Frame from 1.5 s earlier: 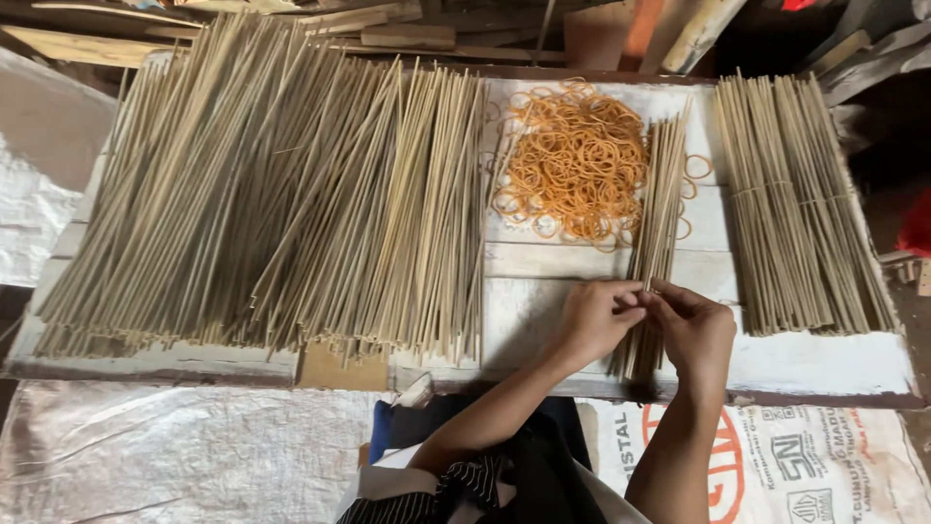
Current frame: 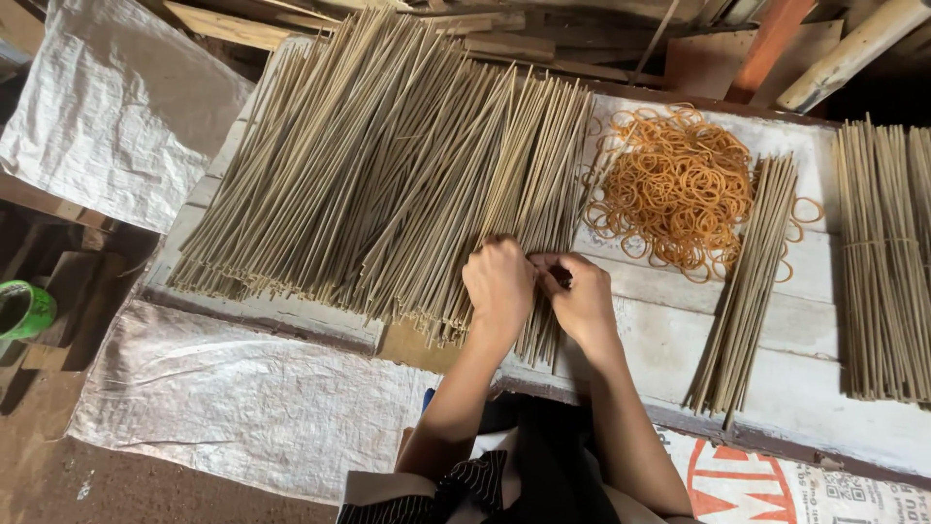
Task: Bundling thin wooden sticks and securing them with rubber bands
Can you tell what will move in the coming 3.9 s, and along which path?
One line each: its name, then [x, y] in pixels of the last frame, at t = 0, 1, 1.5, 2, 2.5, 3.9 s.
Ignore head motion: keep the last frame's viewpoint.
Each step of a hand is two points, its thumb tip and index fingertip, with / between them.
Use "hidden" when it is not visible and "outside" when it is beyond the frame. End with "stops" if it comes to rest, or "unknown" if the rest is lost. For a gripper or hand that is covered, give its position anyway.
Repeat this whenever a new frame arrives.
few thin wooden sticks: [550, 221] [755, 285] [752, 289] hidden hidden hidden
left hand: [519, 267]/[507, 264] [729, 335]/[733, 324] [722, 336]/[730, 320] [523, 277]/[521, 265] [520, 284]/[522, 263] [531, 272]/[510, 269]
right hand: [539, 269]/[535, 260] [731, 347]/[742, 333] [740, 341]/[751, 327] [569, 285]/[570, 272] [537, 280]/[533, 268] [544, 278]/[537, 267]

